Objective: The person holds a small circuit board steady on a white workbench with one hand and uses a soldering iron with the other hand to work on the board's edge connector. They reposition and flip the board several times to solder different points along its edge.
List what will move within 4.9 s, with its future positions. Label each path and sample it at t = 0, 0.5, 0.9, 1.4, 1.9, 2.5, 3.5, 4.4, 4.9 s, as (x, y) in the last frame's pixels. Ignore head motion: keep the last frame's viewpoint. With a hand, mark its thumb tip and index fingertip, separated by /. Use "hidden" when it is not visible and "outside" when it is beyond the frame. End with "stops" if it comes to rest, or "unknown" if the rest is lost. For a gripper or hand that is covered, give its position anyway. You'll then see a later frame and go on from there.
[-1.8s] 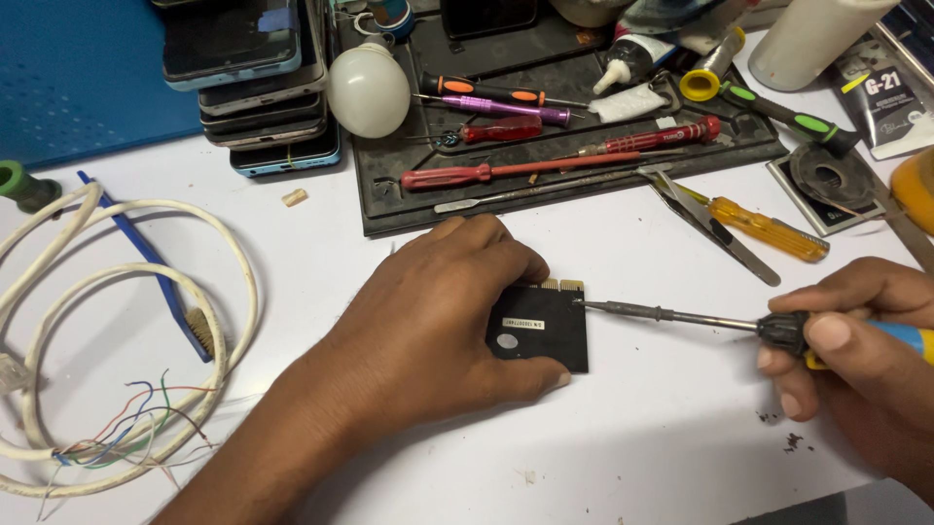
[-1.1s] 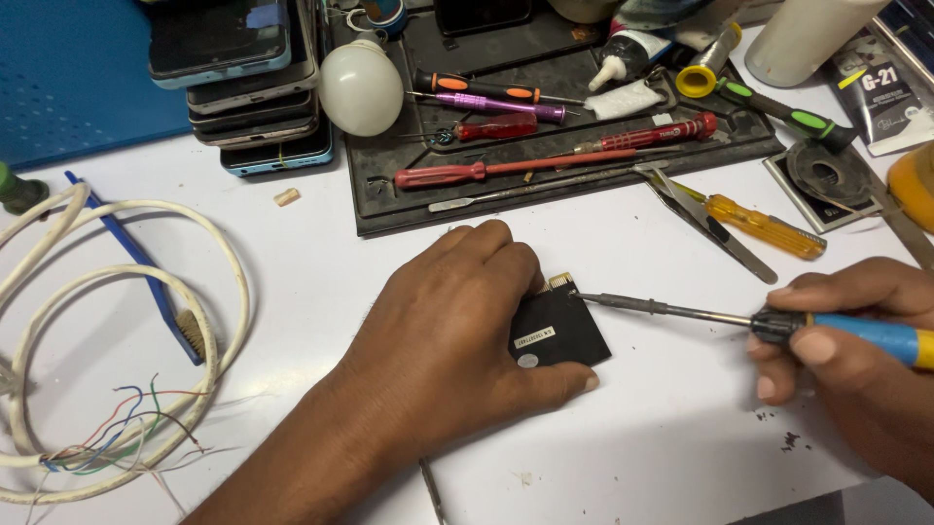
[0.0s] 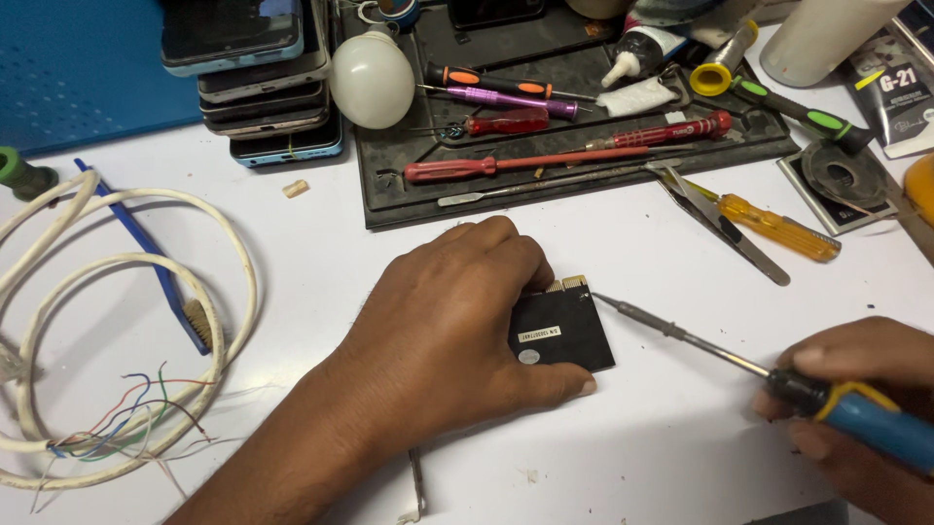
black circuit board with metal bracket: (558, 330) (557, 329) (556, 329) (555, 327) (555, 325) (554, 323) (548, 361) stops
blue and yellow soldering iron: (797, 391) (780, 402) (767, 407) (739, 431) (721, 437) (712, 435) (838, 376) (826, 387) (825, 391)
left hand: (573, 390)/(523, 311) (576, 393)/(524, 310) (573, 392)/(526, 309) (573, 394)/(525, 308) (573, 390)/(521, 305) (571, 387)/(521, 299) (557, 428)/(548, 323) stops
right hand: (795, 409)/(799, 356) (780, 426)/(783, 367) (769, 439)/(771, 390) (724, 436)/(703, 399) (731, 492)/(703, 451) (705, 479)/(699, 412) (832, 383)/(842, 338) (840, 378)/(814, 368) (835, 384)/(828, 364)

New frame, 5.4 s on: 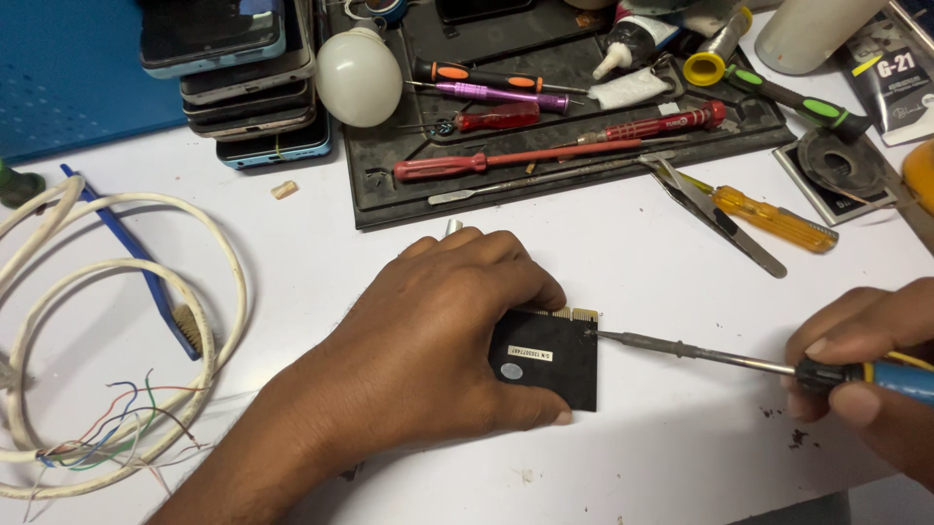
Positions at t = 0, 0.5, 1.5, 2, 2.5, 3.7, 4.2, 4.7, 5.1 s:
black circuit board with metal bracket: (541, 359) (543, 360) (546, 360) (665, 334) (548, 313) (554, 275) (623, 270) (625, 265) (638, 280)
blue and yellow soldering iron: (822, 375) (826, 362) (870, 357) (907, 323) (879, 320) (818, 344) (785, 329) (838, 271) (848, 246)
left hand: (549, 427)/(540, 321) (549, 425)/(541, 323) (549, 423)/(545, 322) (637, 372)/(637, 331) (579, 380)/(565, 372) (535, 245)/(531, 234) (536, 218)/(553, 219) (544, 206)/(576, 214) (542, 193)/(574, 214)
right hand: (826, 373)/(818, 343) (814, 364)/(827, 363) (911, 344)/(878, 335) outside/(911, 329) outside/(888, 323) (867, 382)/(843, 329) (820, 357)/(810, 299) (859, 287)/(839, 260) (889, 270)/(861, 230)

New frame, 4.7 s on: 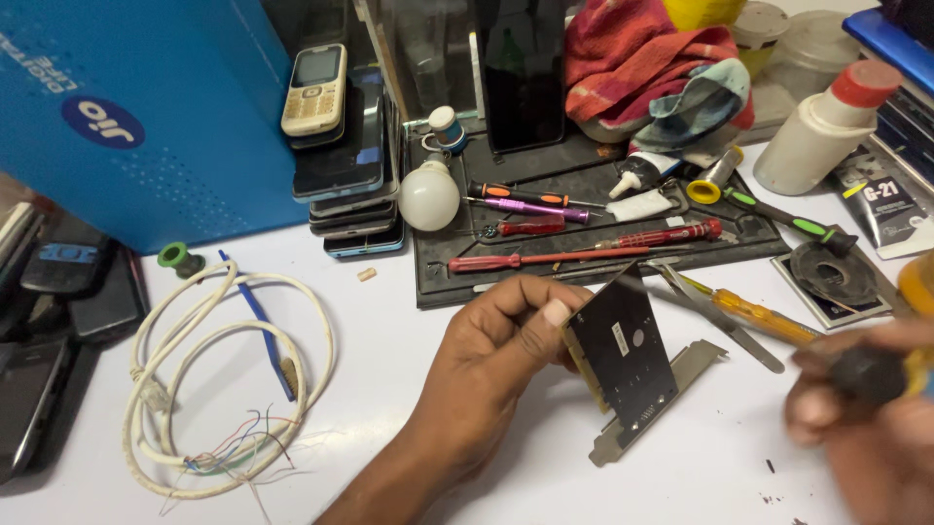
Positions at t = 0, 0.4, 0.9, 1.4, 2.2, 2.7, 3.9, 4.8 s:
black circuit board with metal bracket: (626, 354) (640, 368) (639, 365) (637, 345) (634, 372) (554, 429) (575, 455) (575, 453)
blue and yellow soldering iron: (867, 373) (878, 348) (861, 339) (878, 315) (867, 312) (839, 332) (826, 492) (825, 494)
left hand: (559, 304)/(588, 310) (559, 294)/(588, 309) (554, 292)/(582, 306) (545, 289)/(568, 289) (557, 321)/(549, 289) (558, 337)/(548, 322) (590, 524)/(563, 418) outside/(561, 426)
right hand: (888, 391)/(869, 362) (923, 376)/(891, 334) (900, 367)/(881, 329) (926, 337)/(901, 317) (928, 320)/(890, 305) (900, 343)/(877, 330) (813, 495)/(821, 446) (812, 498)/(818, 451)

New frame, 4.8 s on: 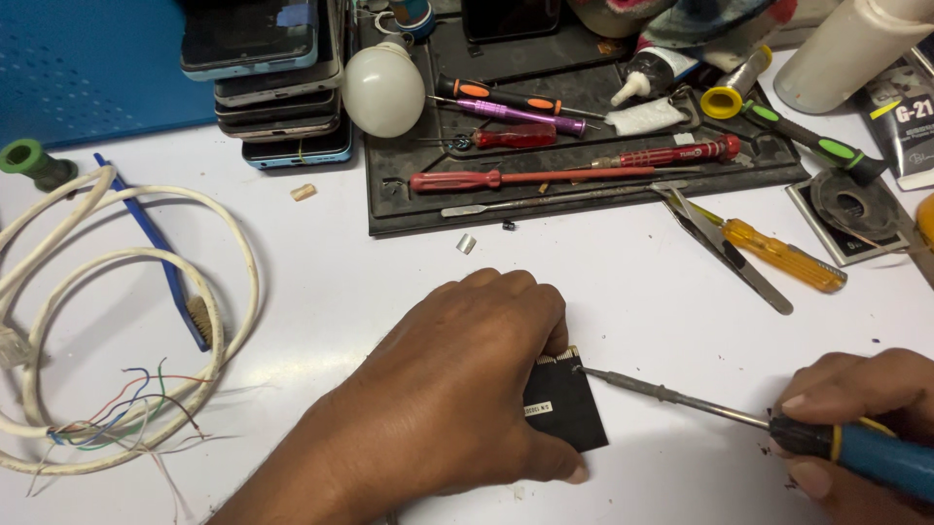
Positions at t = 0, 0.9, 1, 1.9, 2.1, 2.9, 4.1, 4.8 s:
blue and yellow soldering iron: (800, 435) (807, 424) (802, 424) (798, 423) (798, 424) (790, 412) (786, 434) (789, 435)
right hand: (785, 438)/(800, 393) (787, 421)/(805, 387) (791, 425)/(803, 387) (792, 427)/(795, 391) (788, 424)/(795, 388) (797, 403)/(808, 381) (777, 446)/(783, 404) (783, 436)/(788, 398)

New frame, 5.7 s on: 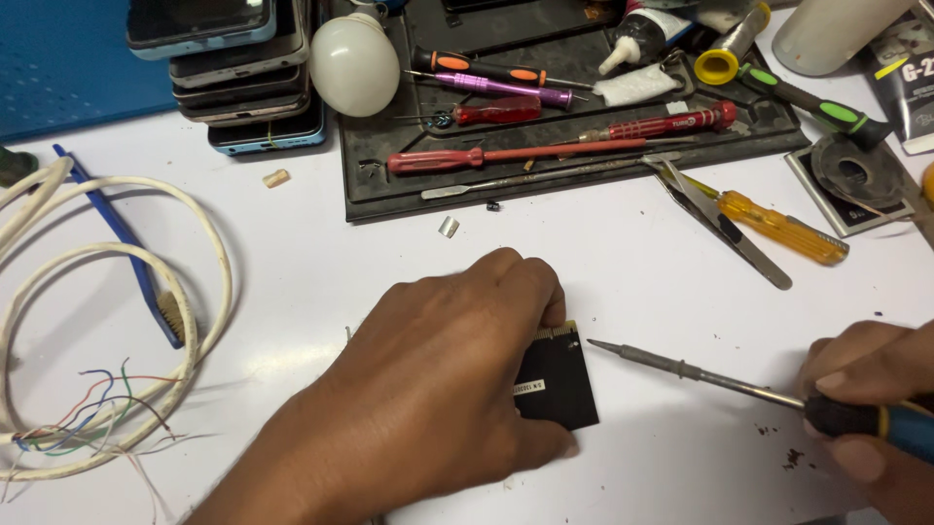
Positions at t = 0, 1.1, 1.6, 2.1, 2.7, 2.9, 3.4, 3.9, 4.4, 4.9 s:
black circuit board with metal bracket: (550, 379) (602, 295) (579, 304) (642, 328) (494, 381) (516, 384) (541, 369) (513, 361) (498, 353) (496, 353)
blue and yellow soldering iron: (836, 413) (869, 341) (860, 329) (852, 330) (834, 315) (860, 313) (853, 330) outside outside outside
left hand: (556, 454)/(536, 343) (531, 323)/(511, 287) (655, 430)/(599, 427) (648, 416)/(634, 403) (541, 312)/(533, 301) (559, 362)/(545, 304) (548, 439)/(549, 321) (506, 368)/(512, 318) (498, 346)/(502, 324) (494, 350)/(505, 318)
right hand: (796, 412)/(827, 384) (888, 355)/(895, 335) (864, 354)/(880, 330) (856, 354)/(870, 334) (867, 336)/(830, 292) (920, 300)/(841, 291) (917, 311)/(837, 316) outside outside outside

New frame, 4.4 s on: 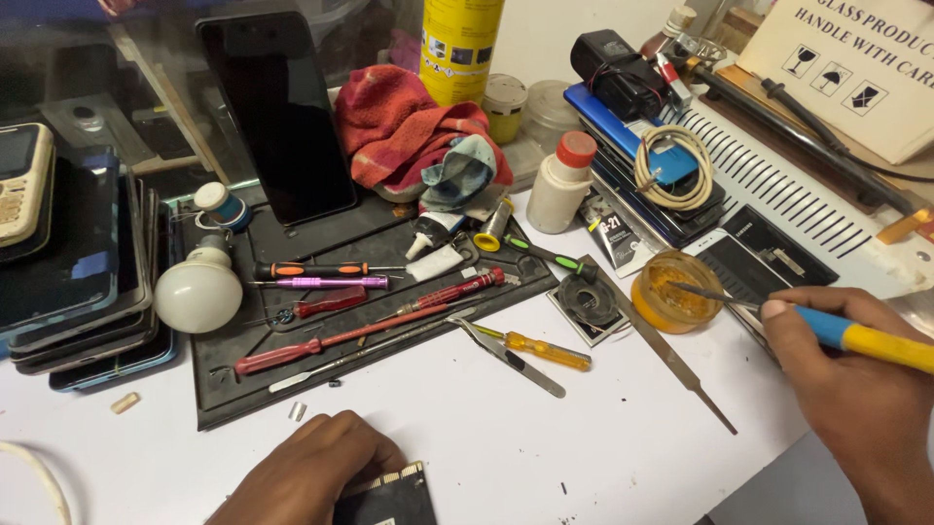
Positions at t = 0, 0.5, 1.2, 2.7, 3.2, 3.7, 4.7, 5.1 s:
black circuit board with metal bracket: (385, 503) (381, 504) (388, 507) (404, 510) stops
blue and yellow soldering iron: (781, 314) (781, 313) (773, 308) (618, 463) (619, 463) (622, 469) (636, 476) (638, 477)
left hand: (383, 496)/(386, 470) (378, 503)/(387, 465) outside/(383, 466) outside/(391, 485) outside/(387, 492) outside/(389, 482) stops
right hand: (776, 307)/(786, 308) (771, 305)/(782, 306) (764, 299)/(779, 296) (621, 454)/(614, 427) (618, 456)/(611, 426) (625, 460)/(615, 430) (635, 474)/(627, 440) (633, 469)/(626, 439)

